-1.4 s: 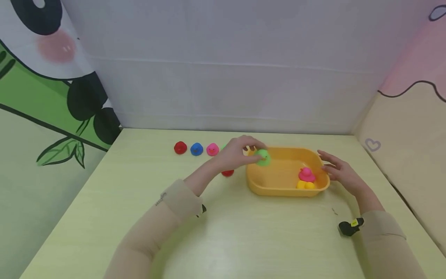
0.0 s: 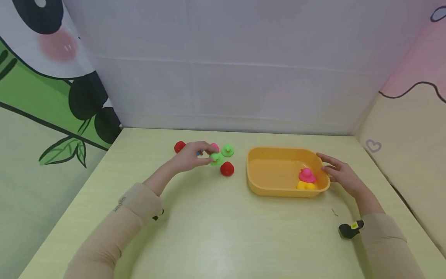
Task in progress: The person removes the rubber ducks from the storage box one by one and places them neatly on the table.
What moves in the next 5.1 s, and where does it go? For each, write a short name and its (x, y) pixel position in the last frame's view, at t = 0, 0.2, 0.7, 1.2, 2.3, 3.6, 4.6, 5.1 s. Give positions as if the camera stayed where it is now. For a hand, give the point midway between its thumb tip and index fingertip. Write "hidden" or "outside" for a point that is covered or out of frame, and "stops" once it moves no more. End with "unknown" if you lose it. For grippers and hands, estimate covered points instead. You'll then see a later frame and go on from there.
green rubber duck: (217, 160) (214, 162) (211, 167) stops
left hand: (210, 157) (207, 159) (205, 163) (205, 164) (220, 159) (274, 158) (300, 168) (304, 170)

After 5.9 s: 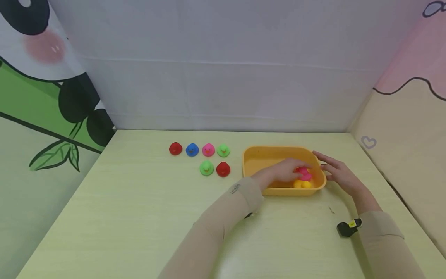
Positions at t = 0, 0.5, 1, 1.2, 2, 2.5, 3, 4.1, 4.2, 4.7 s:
pink rubber duck: (304, 174) (299, 174) (296, 175) (295, 175) (292, 173) (289, 169) (285, 167) (260, 156) (257, 155) (235, 151)
left hand: (302, 172) (292, 170) (292, 172) (292, 172) (289, 170) (286, 167) (283, 165) (257, 154) (253, 152) (230, 148)

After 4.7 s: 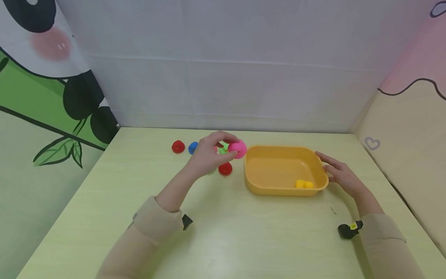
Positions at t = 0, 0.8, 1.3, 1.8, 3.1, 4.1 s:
pink rubber duck: (237, 150) (205, 150) (194, 158) (193, 164) (191, 168) (191, 168)
left hand: (232, 147) (198, 147) (189, 156) (188, 161) (187, 158) (216, 151)

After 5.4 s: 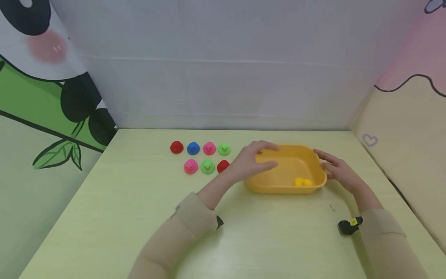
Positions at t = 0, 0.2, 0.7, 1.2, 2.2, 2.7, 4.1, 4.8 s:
yellow rubber duck: (302, 182) (302, 182) (302, 182) (302, 182) (304, 182) (304, 181) (294, 175) (287, 172)
left hand: (272, 156) (276, 159) (289, 166) (295, 172) (301, 182) (301, 181) (290, 171) (283, 168)

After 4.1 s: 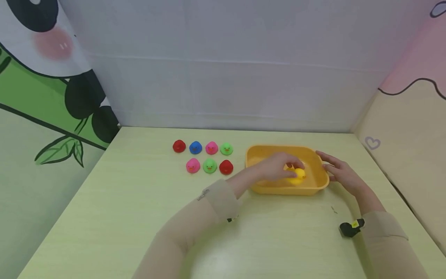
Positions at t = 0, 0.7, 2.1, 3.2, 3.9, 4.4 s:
yellow rubber duck: (297, 176) (290, 172) (239, 157) (186, 160) (176, 163) (174, 165)
left hand: (294, 172) (287, 169) (234, 155) (180, 160) (169, 161) (168, 162)

